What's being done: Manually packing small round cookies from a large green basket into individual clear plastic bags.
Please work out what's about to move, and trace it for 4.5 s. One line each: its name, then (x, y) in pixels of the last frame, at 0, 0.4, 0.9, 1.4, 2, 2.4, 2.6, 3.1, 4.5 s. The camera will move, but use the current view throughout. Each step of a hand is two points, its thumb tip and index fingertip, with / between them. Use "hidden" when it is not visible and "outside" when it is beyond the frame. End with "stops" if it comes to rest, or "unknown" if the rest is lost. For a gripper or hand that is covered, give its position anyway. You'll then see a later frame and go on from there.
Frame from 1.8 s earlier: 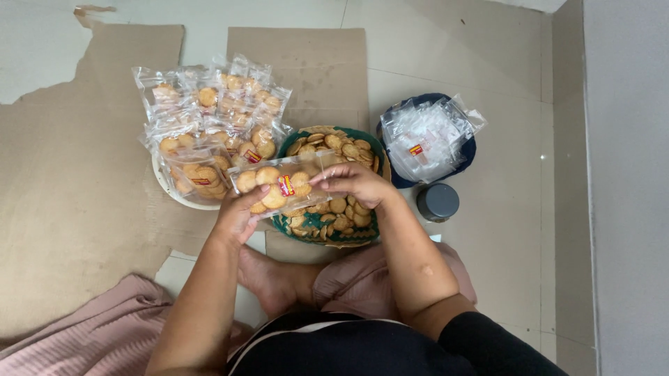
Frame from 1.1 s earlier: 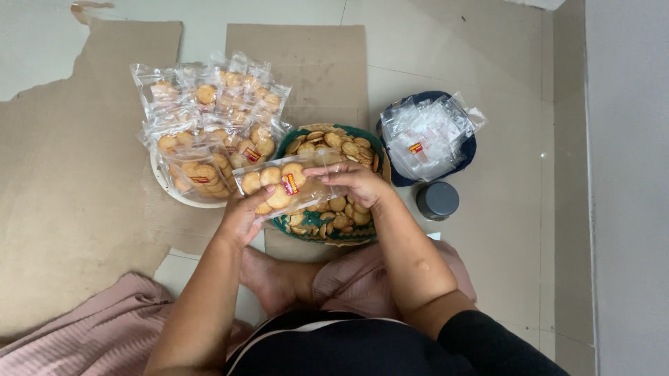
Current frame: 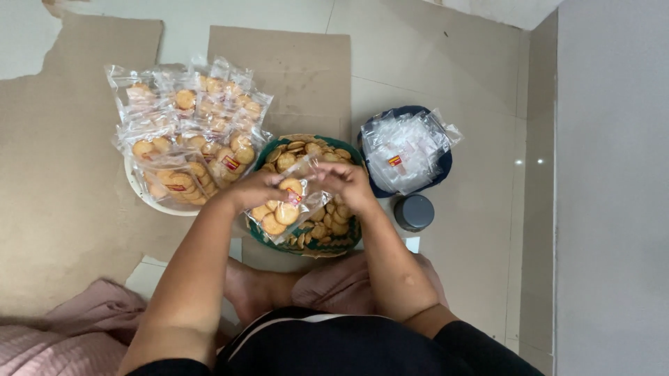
clear plastic cookie bag with red label: (289, 201) (284, 172) (289, 166) (292, 163) (314, 181) (307, 188) (309, 193) (319, 190) (282, 212)
small round cookie: (291, 188) (277, 163) (282, 157) (285, 158) (306, 175) (303, 179) (307, 182) (319, 178) (274, 206)
small round cookie: hidden hidden hidden hidden (350, 137) (325, 172) (325, 183) (334, 189) (294, 213)
left hand: (294, 201)/(289, 193) (280, 176)/(277, 168) (286, 173)/(285, 161) (290, 173)/(287, 162) (309, 190)/(310, 177) (303, 193)/(308, 177) (306, 196)/(312, 180) (316, 198)/(321, 172) (286, 227)/(291, 201)
right hand: (318, 178)/(315, 162) (331, 189)/(339, 185) (329, 203)/(339, 194) (338, 204)/(336, 189) (355, 137)/(363, 125) (335, 170)/(330, 164) (329, 191)/(330, 169) (336, 188)/(333, 179) (295, 203)/(293, 195)

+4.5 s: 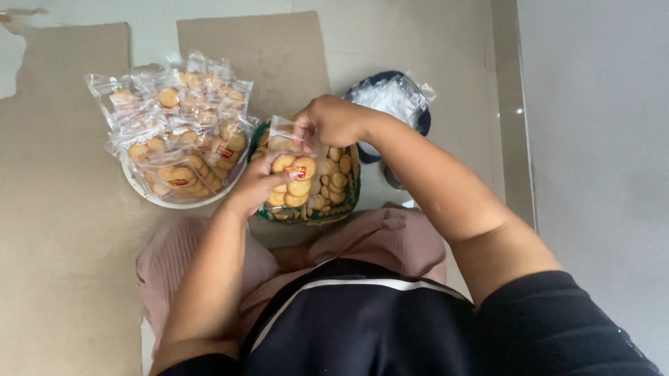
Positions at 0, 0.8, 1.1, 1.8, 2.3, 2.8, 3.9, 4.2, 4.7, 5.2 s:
clear plastic cookie bag with red label: (293, 167) (269, 161) (274, 166) (283, 173) (289, 180) stops
small round cookie: (303, 167) (271, 157) (282, 166) (291, 176) (296, 184) (299, 187) (306, 192) (303, 189) stops
small round cookie: hidden hidden hidden (315, 119) (302, 135) (300, 154) (296, 169) (302, 166) (290, 166) (289, 168)
left hand: (299, 181)/(297, 157) (261, 162)/(258, 147) (275, 169)/(272, 151) (286, 181)/(289, 161) (294, 191)/(298, 169) (298, 193)/(300, 171) (298, 197)/(302, 181) (300, 193)/(301, 177) (302, 195)/(304, 177) (296, 180)/(301, 171)
right hand: (304, 154)/(301, 148) (328, 173)/(323, 165) (328, 183)/(326, 174) (322, 122)/(327, 111) (306, 137)/(305, 125) (304, 153)/(299, 149) (306, 174)/(297, 163) (304, 173)/(302, 158) (297, 167)/(297, 158) (297, 160)/(296, 150)

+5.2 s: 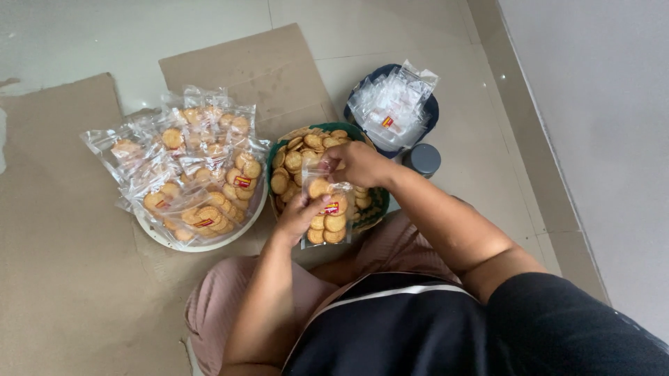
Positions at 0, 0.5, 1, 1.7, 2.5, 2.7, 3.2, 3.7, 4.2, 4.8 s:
clear plastic cookie bag with red label: (326, 203) (284, 185) (283, 187) (285, 184) (303, 189) (308, 191) (312, 195) (312, 198) (316, 201) (308, 203)
small round cookie: (336, 204) (292, 184) (292, 184) (294, 181) (312, 188) (318, 192) (321, 197) (322, 203) (321, 205) hidden
small round cookie: (319, 189) (265, 176) (267, 176) (268, 173) (291, 177) (299, 179) (304, 183) (307, 189) (308, 192) (302, 190)
small round cookie: hidden hidden hidden (334, 142) (341, 134) (336, 135) (322, 153) (321, 155) (319, 168) (318, 183)
left hand: (330, 200)/(331, 190) (273, 183)/(271, 175) (276, 181)/(270, 173) (276, 180)/(269, 171) (300, 183)/(298, 173) (313, 191)/(307, 177) (316, 199)/(310, 185) (318, 205)/(313, 190) (320, 205)/(316, 191) (315, 202)/(310, 190)
right hand: (331, 183)/(326, 172) (339, 145)/(339, 141) (335, 149)/(331, 141) (338, 149)/(338, 143) (350, 142)/(348, 132) (343, 135)/(340, 123) (323, 154)/(319, 142) (323, 155)/(320, 144) (320, 167)/(315, 158) (324, 190)/(320, 181)

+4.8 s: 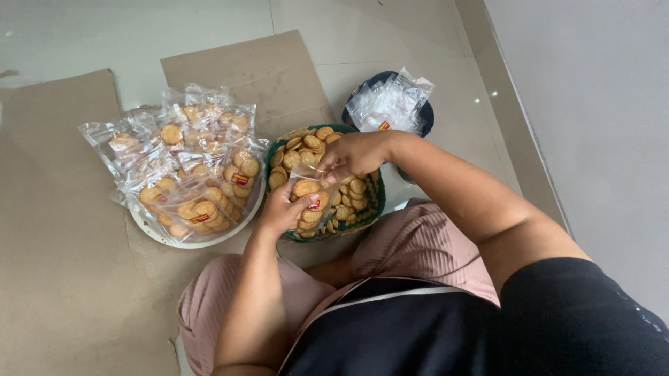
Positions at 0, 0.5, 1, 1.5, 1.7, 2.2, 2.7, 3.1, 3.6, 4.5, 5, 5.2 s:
left hand: (317, 201)/(313, 189) (317, 200)/(313, 188) (313, 196)/(309, 185) (312, 192)/(308, 180) (310, 193)/(306, 178) (323, 204)/(312, 179) (317, 199)/(306, 173) (326, 209)/(303, 168) (317, 194)/(311, 177) (316, 185)/(312, 182) (299, 178)/(296, 177) (305, 179)/(300, 180)
right hand: (330, 186)/(325, 178) (325, 178)/(321, 174) (324, 178)/(318, 171) (319, 179)/(323, 164) (322, 180)/(326, 167) (324, 180)/(326, 172) (318, 174)/(323, 167) (318, 166)/(331, 164) (324, 182)/(323, 171) (308, 189)/(309, 181) (317, 175)/(321, 175) (316, 174)/(319, 175)

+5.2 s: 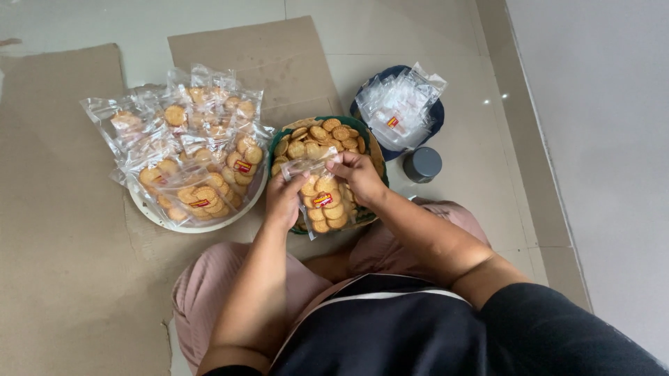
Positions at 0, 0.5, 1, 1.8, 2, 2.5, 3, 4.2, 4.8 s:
clear plastic cookie bag with red label: (319, 194) (319, 196) (327, 201) (322, 198) (319, 195) (307, 196) (293, 195) (171, 180) (159, 137)
left hand: (310, 170)/(306, 170) (308, 171)/(305, 172) (317, 178)/(315, 178) (317, 176)/(313, 177) (314, 174)/(309, 176) (299, 168)/(296, 174) (307, 182)/(299, 180) (192, 176)/(186, 174) (189, 176)/(170, 152)
right hand: (322, 165)/(325, 167) (323, 169)/(322, 169) (318, 182)/(318, 177) (320, 180)/(322, 176) (322, 177)/(325, 173) (331, 163)/(340, 165) (320, 180)/(327, 179) (234, 141)/(230, 144) (241, 155)/(238, 139)

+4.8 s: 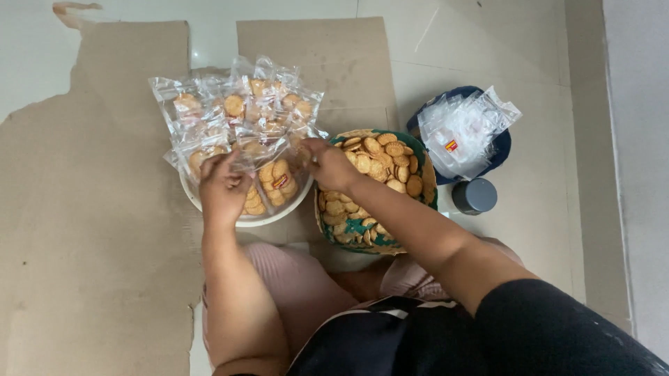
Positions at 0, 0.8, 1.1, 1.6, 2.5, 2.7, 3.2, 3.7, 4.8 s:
clear plastic cookie bag with red label: (275, 174) (569, 78) stops
green woven basket of cookies: (375, 191) (375, 191) (375, 191) (375, 191) (375, 191) (375, 191) (375, 191) (375, 191) (386, 167)
white basin of packed cookie bags: (239, 146) (239, 146) (239, 146) (239, 146) (239, 146) (239, 146) (239, 146) (239, 146) (262, 133)
left hand: (253, 176)/(240, 151) (179, 228)/(154, 219) (225, 239)/(173, 224) (253, 236)/(202, 213) (282, 242)/(235, 219) (290, 239)/(250, 210) (303, 228)/(253, 204) (307, 211)/(265, 192) (253, 209)/(215, 195)
right hand: (303, 163)/(303, 145) (435, 136)/(439, 116) (388, 179)/(425, 126) (421, 207)/(464, 161) (453, 236)/(499, 193) (465, 234)/(510, 195) (468, 199)/(490, 161) (570, 240)/(570, 236) (385, 248)/(378, 215)

